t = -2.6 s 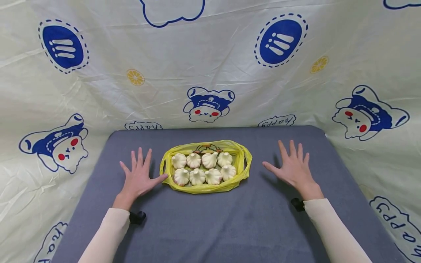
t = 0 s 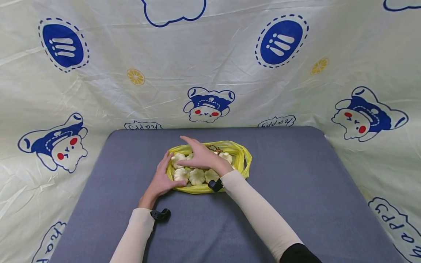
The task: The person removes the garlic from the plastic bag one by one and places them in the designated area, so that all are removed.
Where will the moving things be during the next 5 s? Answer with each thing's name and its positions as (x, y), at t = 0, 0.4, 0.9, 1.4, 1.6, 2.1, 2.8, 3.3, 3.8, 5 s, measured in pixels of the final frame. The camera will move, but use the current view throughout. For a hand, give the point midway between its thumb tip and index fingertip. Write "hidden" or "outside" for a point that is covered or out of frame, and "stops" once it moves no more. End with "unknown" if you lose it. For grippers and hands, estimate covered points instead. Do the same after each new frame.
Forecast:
white garlic bulb: (178, 160) (178, 160) (178, 160) (177, 160) (177, 160) (178, 160) (183, 148) (208, 143) (233, 144) (256, 149)
right hand: (187, 148) (183, 154) (184, 156) (183, 157) (182, 157) (181, 156) (189, 143) (213, 138) (241, 139) (266, 144)

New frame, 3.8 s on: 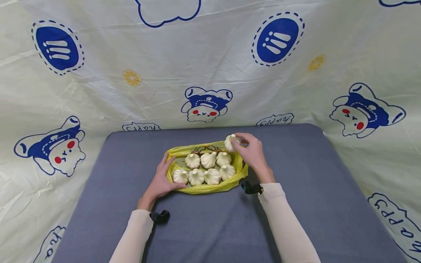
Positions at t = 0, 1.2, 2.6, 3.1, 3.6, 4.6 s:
white garlic bulb: (232, 143) (255, 147) (253, 152) stops
right hand: (239, 138) (265, 143) (261, 149) (261, 149) (261, 150) (250, 140)

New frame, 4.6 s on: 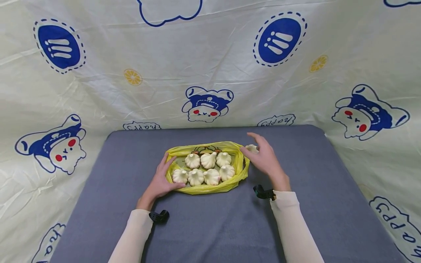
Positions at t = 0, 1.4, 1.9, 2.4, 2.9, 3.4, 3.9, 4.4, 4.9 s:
right hand: (251, 140) (206, 146) (202, 149) (199, 152) (199, 154) (199, 153) (198, 155) stops

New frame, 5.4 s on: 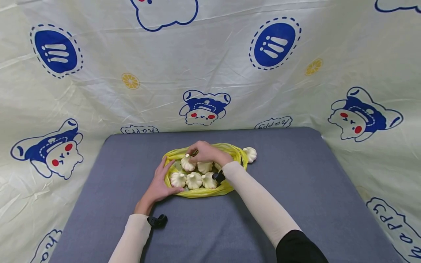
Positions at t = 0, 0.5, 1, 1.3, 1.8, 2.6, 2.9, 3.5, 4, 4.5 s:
white garlic bulb: (188, 163) (187, 159) (192, 155) (199, 152) (212, 150) (245, 150) (255, 149) (265, 150) (265, 153) (263, 157)
right hand: (195, 158) (195, 154) (202, 151) (209, 149) (223, 147) (256, 147) (267, 146) (276, 147) (275, 151) (273, 153)

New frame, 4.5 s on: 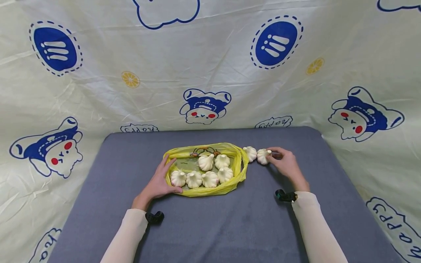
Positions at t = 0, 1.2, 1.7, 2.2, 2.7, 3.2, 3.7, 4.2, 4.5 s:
right hand: (273, 152) (274, 151) (273, 150) (267, 146) (252, 144) (231, 143) (215, 147) (209, 151) (206, 154)

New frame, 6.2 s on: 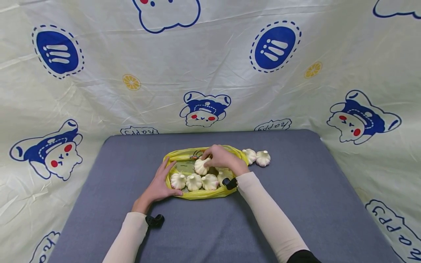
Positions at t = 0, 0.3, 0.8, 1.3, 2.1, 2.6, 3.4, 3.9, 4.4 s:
white garlic bulb: (202, 167) (200, 166) (203, 162) (213, 157) (246, 148) (261, 143) (279, 149) (280, 157) (277, 159)
right hand: (210, 162) (209, 162) (212, 159) (224, 155) (257, 146) (273, 142) (291, 147) (290, 154) (286, 156)

